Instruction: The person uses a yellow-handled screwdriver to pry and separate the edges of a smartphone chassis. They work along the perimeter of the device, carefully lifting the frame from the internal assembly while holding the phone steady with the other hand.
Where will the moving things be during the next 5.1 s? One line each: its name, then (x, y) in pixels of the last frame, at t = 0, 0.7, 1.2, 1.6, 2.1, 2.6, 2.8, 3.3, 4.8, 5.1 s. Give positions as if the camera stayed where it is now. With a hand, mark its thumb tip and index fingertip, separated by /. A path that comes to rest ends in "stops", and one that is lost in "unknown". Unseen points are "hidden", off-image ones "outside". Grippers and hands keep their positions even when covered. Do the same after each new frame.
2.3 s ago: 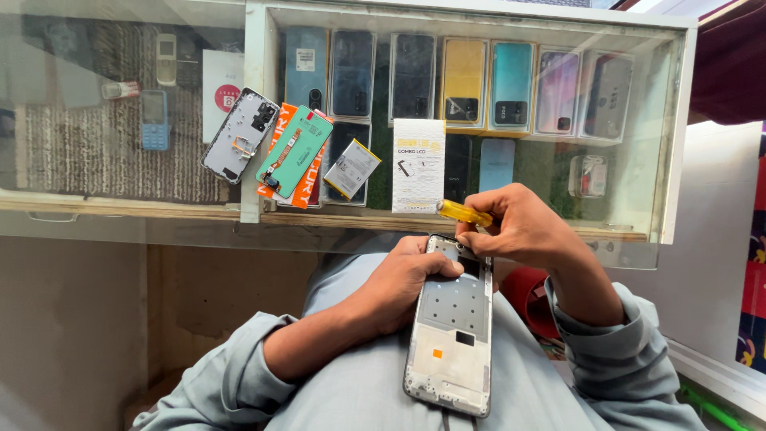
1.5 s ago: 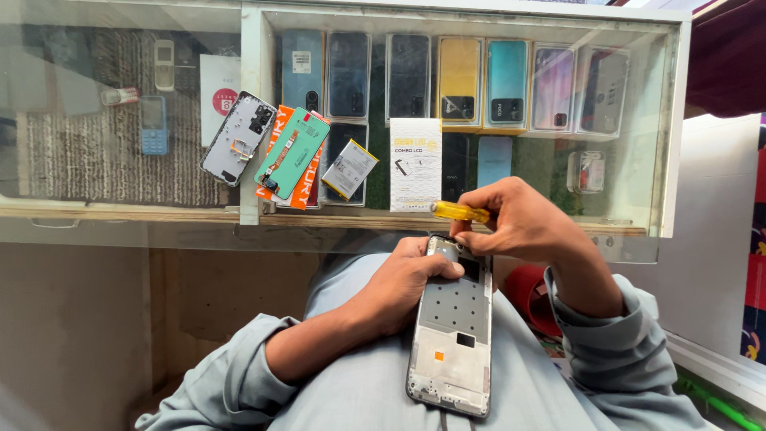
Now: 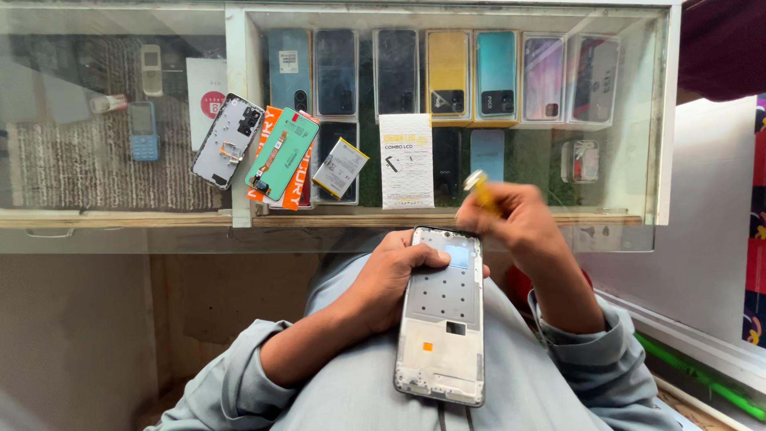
yellow-handled screwdriver: (486, 199) (474, 206) (477, 213) (480, 216) (557, 213) (570, 196) (532, 221) (527, 245) stops
left hand: (440, 260)/(468, 254) (440, 260)/(463, 257) (443, 261)/(459, 259) (443, 254)/(455, 245) (436, 257)/(462, 220) (430, 251)/(458, 240) (428, 248)/(456, 233) (432, 249)/(452, 235) (433, 251)/(447, 240) (435, 251)/(445, 243)
right hand: (466, 218)/(468, 219) (451, 225)/(452, 227) (452, 229)/(469, 229) (465, 227)/(471, 215) (511, 195)/(514, 197) (609, 176)/(543, 188) (517, 222)/(507, 200) (497, 234)/(492, 228) (502, 230)/(494, 227) (498, 227)/(491, 225)

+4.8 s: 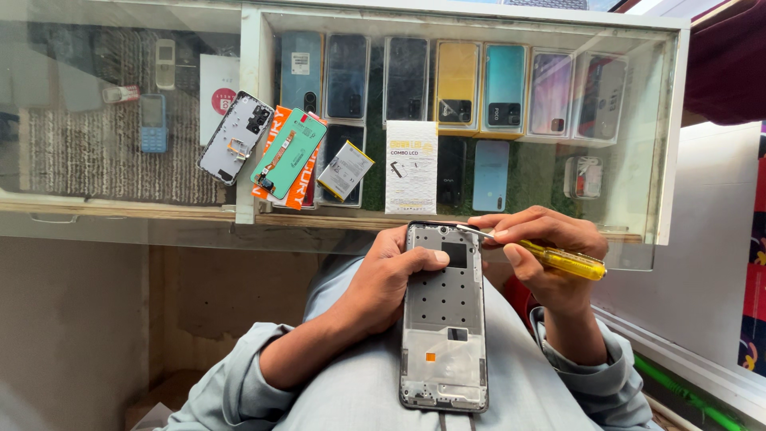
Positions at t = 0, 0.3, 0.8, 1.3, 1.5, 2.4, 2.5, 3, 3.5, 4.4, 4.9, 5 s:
yellow-handled screwdriver: (536, 251) (533, 250) (535, 247) (538, 248) (543, 248) (539, 246) (543, 246) (535, 241) (547, 243) (519, 211) (474, 218) (472, 213)
left hand: (439, 257)/(454, 247) (442, 257)/(451, 250) (445, 257)/(458, 246) (444, 261)/(462, 242) (450, 256)/(462, 247) (443, 257)/(460, 242) (447, 256)/(461, 244) (443, 259)/(462, 239) (449, 256)/(463, 244) (445, 263)/(464, 252) (440, 262)/(445, 260) (439, 258)/(443, 258)
right hand: (510, 239)/(501, 236) (505, 237)/(498, 234) (508, 234)/(502, 233) (509, 233)/(505, 232) (510, 234)/(505, 232) (510, 230)/(504, 230) (512, 229)/(505, 230) (505, 231)/(500, 232) (519, 231)/(509, 233) (480, 214)/(475, 219) (453, 231)/(467, 225) (454, 224)/(469, 221)

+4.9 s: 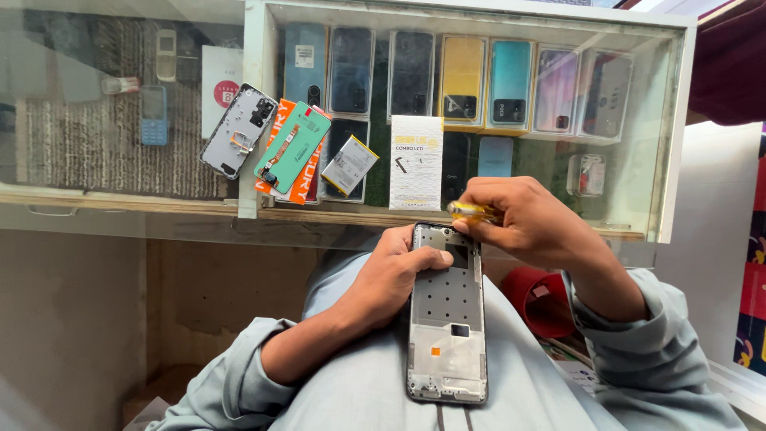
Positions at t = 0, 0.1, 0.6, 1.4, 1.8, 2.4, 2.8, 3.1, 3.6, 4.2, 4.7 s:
yellow-handled screwdriver: (480, 213) (478, 208) (490, 210) (476, 221) (507, 205) (483, 211) (479, 209) (485, 212) (477, 212) (477, 216) (491, 228)
right hand: (459, 226)/(473, 220) (460, 219)/(475, 216) (461, 225)/(469, 228) (462, 228)/(468, 215) (479, 215)/(481, 222) (462, 234)/(483, 231) (466, 242)/(474, 240) (469, 241)/(473, 242) (463, 239)/(471, 238) (461, 236)/(469, 233) (479, 241)/(479, 228)

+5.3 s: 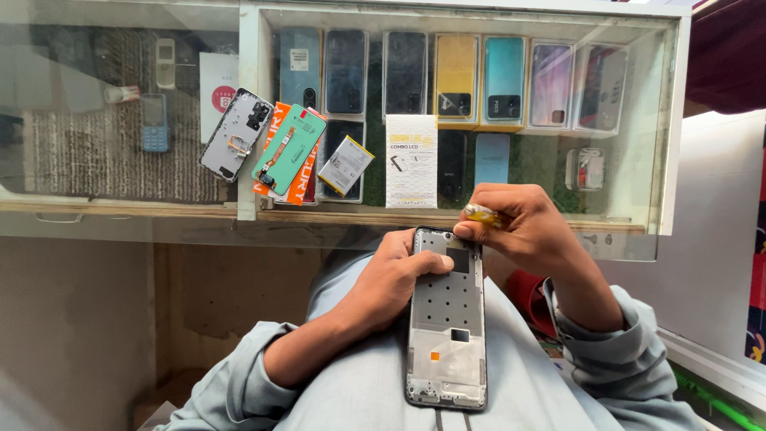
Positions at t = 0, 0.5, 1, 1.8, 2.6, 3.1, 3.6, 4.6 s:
yellow-handled screwdriver: (487, 218) (463, 212) (469, 211) (470, 199) (465, 209) (481, 188) (495, 175) (511, 178)
gray smartphone chassis: (448, 316) (443, 316) (440, 318) (420, 301) (401, 297) (425, 291) (428, 274) (425, 269)
left hand: (447, 260)/(450, 262) (440, 261)/(446, 262) (436, 265)/(457, 260) (414, 246)/(429, 234) (403, 244)/(416, 225) (426, 236)/(435, 215) (419, 221)/(425, 200) (420, 220)/(433, 185)
right hand: (459, 232)/(468, 230) (449, 228)/(462, 227) (459, 228)/(464, 235) (453, 200)/(459, 218) (437, 215)/(439, 223) (453, 196)/(457, 209) (476, 178)/(481, 196) (489, 185)/(490, 163)

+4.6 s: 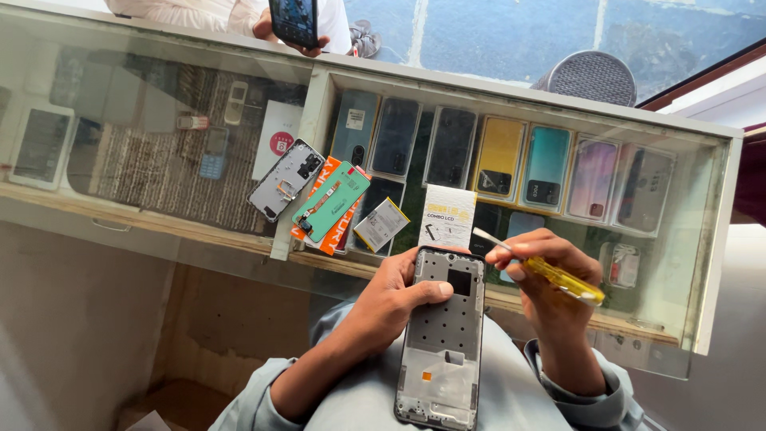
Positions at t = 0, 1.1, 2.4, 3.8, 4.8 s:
yellow-handled screwdriver: (537, 266) (546, 282) (523, 279) (507, 286) (506, 285)
left hand: (445, 289)/(462, 257) (458, 296)/(468, 275) (458, 291)/(464, 285) stops
right hand: (516, 268)/(519, 248) (497, 270)/(517, 261) (479, 268)/(492, 266) (469, 264)/(480, 266) (468, 264)/(477, 266)

